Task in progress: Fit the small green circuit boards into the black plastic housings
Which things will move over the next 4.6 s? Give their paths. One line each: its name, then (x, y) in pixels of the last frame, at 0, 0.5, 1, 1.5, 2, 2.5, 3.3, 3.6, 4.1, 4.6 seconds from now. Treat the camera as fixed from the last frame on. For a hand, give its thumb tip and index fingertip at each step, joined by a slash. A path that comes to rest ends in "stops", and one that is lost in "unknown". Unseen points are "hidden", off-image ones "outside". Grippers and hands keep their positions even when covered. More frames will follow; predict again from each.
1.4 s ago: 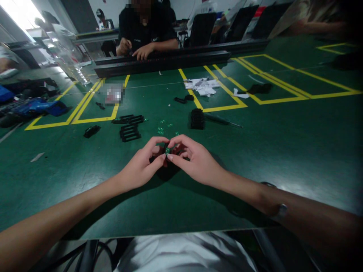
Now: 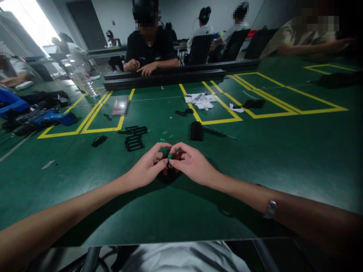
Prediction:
small black housing with green circuit board: (170, 158) (167, 151) stops
left hand: (169, 160)/(172, 149) (167, 155)/(170, 143) stops
right hand: (170, 162)/(171, 155) (168, 155)/(168, 148) stops

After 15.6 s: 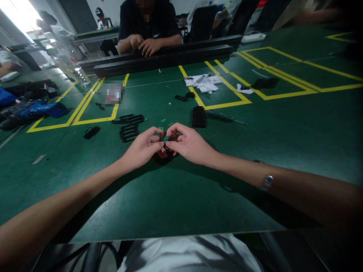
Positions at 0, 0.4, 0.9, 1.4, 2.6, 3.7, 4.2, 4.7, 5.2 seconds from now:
left hand: (166, 144)/(167, 136) (166, 144)/(166, 137) (167, 146)/(168, 136) (166, 146)/(171, 135) (166, 147)/(170, 136) (166, 146)/(168, 130) (164, 141)/(167, 130) (162, 138)/(165, 131) (163, 138)/(166, 132)
right hand: (166, 145)/(168, 138) (166, 145)/(168, 139) (169, 148)/(169, 140) (168, 148)/(168, 139) (169, 147)/(168, 139) (167, 138)/(166, 135) (167, 137)/(165, 137) (166, 142)/(163, 138) (168, 141)/(163, 138)

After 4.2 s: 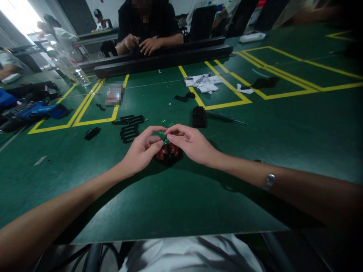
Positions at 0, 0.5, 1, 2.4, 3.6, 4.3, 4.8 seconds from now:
right hand: (168, 137)/(166, 137) (166, 143)/(163, 139) (168, 141)/(163, 139) (168, 144)/(170, 148) (168, 145)/(168, 146) stops

